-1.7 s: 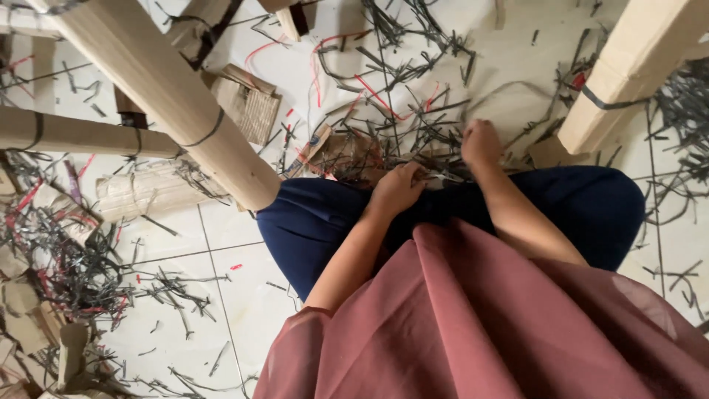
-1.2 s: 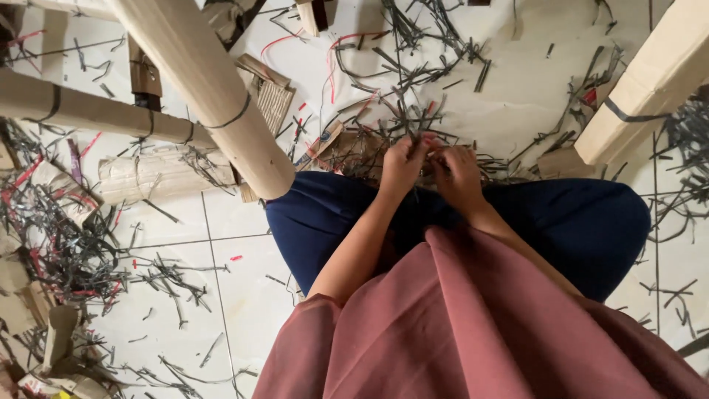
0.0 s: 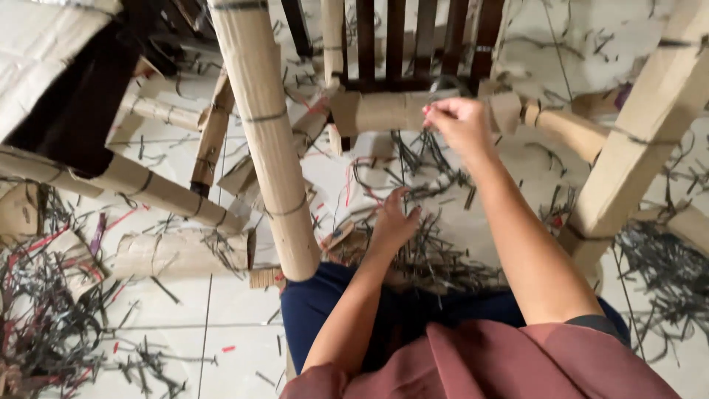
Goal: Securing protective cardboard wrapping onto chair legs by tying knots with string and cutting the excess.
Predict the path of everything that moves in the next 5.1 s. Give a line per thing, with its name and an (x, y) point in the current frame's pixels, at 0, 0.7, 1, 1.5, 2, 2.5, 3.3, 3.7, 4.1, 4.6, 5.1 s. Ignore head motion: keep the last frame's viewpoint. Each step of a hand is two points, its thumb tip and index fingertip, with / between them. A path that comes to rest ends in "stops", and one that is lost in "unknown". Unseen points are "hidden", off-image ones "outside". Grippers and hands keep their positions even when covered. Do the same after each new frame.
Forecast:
dark plastic string: (435, 98) (398, 112) (400, 117) (405, 126) (390, 132) (397, 124) (397, 111) (394, 112) (396, 118) (402, 114) (404, 115)
left hand: (417, 209)/(404, 189) (396, 155)/(388, 143) (411, 143)/(395, 131) (411, 150)/(419, 139) (389, 143)/(393, 136) (417, 146)/(416, 152) (403, 122)/(411, 110) (404, 125)/(396, 104) (410, 132)/(389, 103) (410, 127)/(399, 114) (407, 123)/(409, 116)
right hand: (430, 113)/(428, 112) (418, 109)/(413, 106) (415, 107)/(413, 107) (409, 125)/(404, 107) (411, 129)/(403, 106) (428, 126)/(401, 100) (418, 122)/(416, 121) (415, 117)/(414, 120) (416, 118)/(420, 117) (422, 109)/(429, 118) (430, 125)/(428, 123)

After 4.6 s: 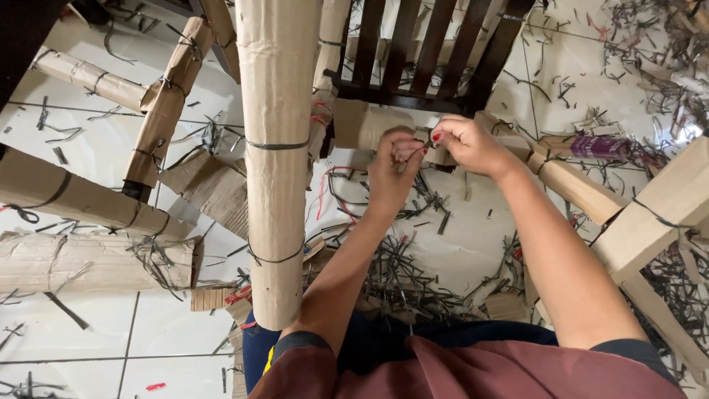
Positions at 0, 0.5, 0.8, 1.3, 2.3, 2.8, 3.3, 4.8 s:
dark plastic string: (427, 140) (429, 143) (426, 145) (426, 141) (415, 124) (415, 136) (424, 132) (423, 138)
left hand: (421, 150)/(412, 134) (425, 148)/(429, 141) (425, 150)/(421, 149) (422, 169)/(422, 172) (421, 138)/(417, 134) (396, 126)/(392, 109) (420, 134)/(424, 129) (427, 143)/(424, 130)
right hand: (434, 133)/(438, 144) (437, 150)/(435, 148) (434, 144)/(430, 143) (432, 116)/(427, 117) (423, 127)/(420, 121) (423, 149)/(428, 146) (429, 137)/(434, 133) (429, 129)/(429, 141)

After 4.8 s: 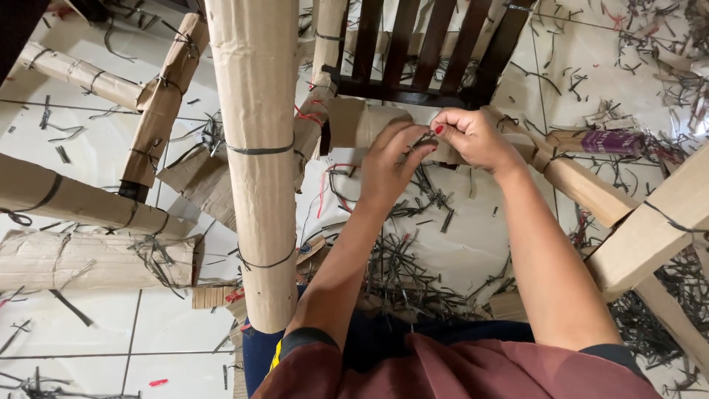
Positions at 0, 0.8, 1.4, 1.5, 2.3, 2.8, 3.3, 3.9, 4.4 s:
black-handled scissors: hidden hidden hidden (424, 304) (428, 298) (431, 294) (418, 263) (431, 302) (452, 295)
dark plastic string: (428, 136) (423, 134) hidden hidden hidden (411, 118) (411, 118) (411, 118) (415, 121)
left hand: (430, 144)/(426, 130) (415, 156)/(421, 155) (411, 256)/(413, 241) (398, 297)/(398, 281) (425, 327)/(405, 300) (432, 275)/(411, 282) (421, 271)/(413, 265) (406, 231)/(396, 195) (420, 154)/(439, 119)
right hand: (433, 128)/(433, 139) (432, 109)/(424, 112) (460, 255)/(461, 240) (456, 278)/(457, 274) (433, 292)/(435, 283) (443, 287)/(445, 279) (424, 304)/(432, 296) (459, 337)/(426, 335) (486, 333)/(434, 323)

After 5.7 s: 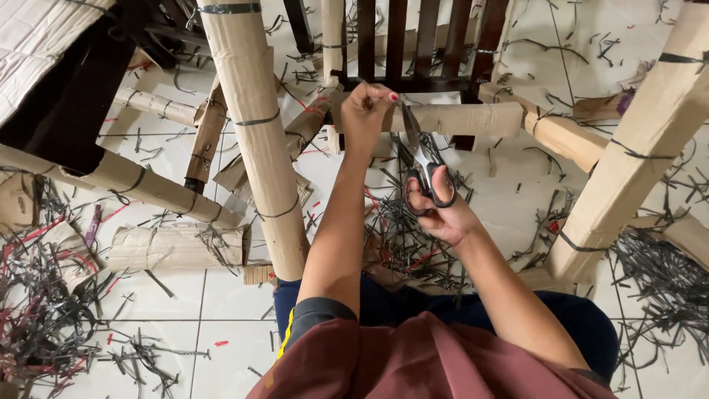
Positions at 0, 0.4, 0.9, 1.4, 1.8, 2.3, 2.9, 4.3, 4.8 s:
black-handled scissors: (422, 161) (438, 251) (448, 267) (439, 269) (435, 264) hidden hidden hidden hidden
dark plastic string: hidden hidden hidden (390, 213) (415, 220) (429, 225) (365, 109) (351, 135) (346, 137)
left hand: (398, 94)/(392, 96) (395, 179)/(400, 171) (414, 286)/(407, 282) (396, 230)/(389, 234) (416, 229)/(405, 221) (423, 227)/(420, 214) (373, 157)/(379, 155) (349, 146)/(351, 139) (337, 141)/(344, 144)
right hand: (447, 165)/(413, 184) (457, 271)/(452, 269) (450, 276)/(454, 277) (437, 273)/(448, 280) (435, 278)/(449, 275) (435, 223)/(437, 207) (365, 114)/(370, 113) (345, 124)/(337, 118) (352, 127)/(340, 127)

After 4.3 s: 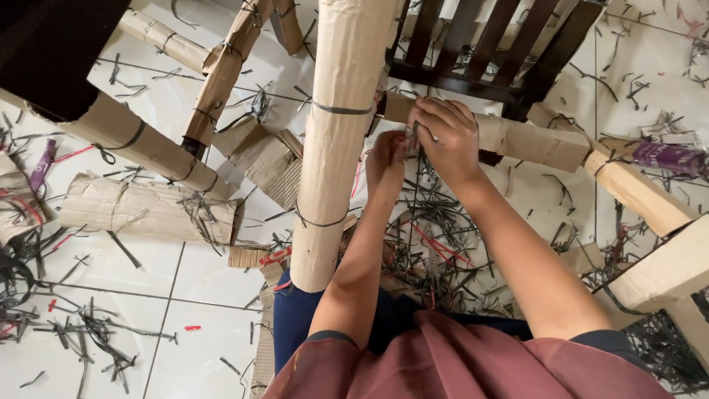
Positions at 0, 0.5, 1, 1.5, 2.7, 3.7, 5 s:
dark plastic string: (413, 131) (418, 134) (423, 123) (420, 127) (422, 131) (424, 119) (421, 113)
left hand: (399, 141)/(403, 134) (408, 136)/(412, 141) (416, 129)/(419, 123) (429, 133)/(401, 116) (425, 138)/(412, 130) (424, 138)/(416, 126) (431, 127)/(417, 110)
right hand: (417, 117)/(412, 107) (429, 124)/(416, 120) (434, 123)/(421, 130) (415, 125)/(418, 127) (429, 126)/(426, 126) (434, 102)/(431, 99) (418, 110)/(415, 108)

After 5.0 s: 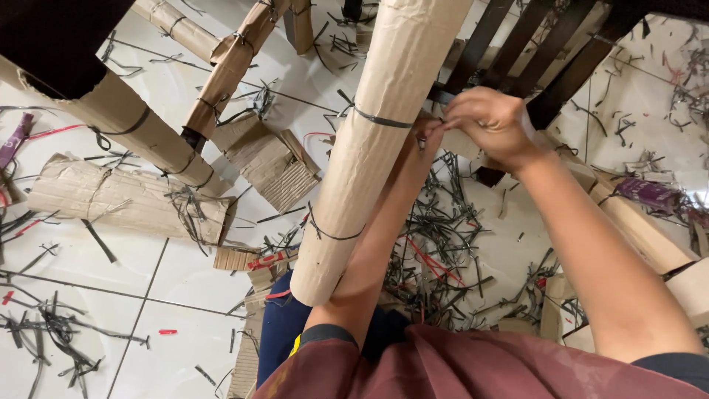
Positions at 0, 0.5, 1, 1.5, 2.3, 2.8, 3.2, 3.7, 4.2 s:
dark plastic string: (441, 122) (440, 127) (434, 128) (437, 125) (432, 126) (438, 127) (435, 129) (433, 123) (423, 111)
left hand: (445, 137)/(432, 119) (442, 140)/(423, 117) (436, 127)/(432, 131) (438, 129)/(433, 132) (435, 134)/(429, 129) (433, 132)/(420, 108) (444, 132)/(425, 110) (446, 145)/(440, 134) (426, 307)/(429, 288)
right hand: (444, 119)/(442, 117) (445, 130)/(446, 122) (443, 120)/(443, 124) (443, 122)/(440, 133) (435, 120)/(438, 121) (443, 123)/(433, 124) (437, 123)/(441, 122) (446, 111)/(450, 110) (468, 308)/(468, 301)

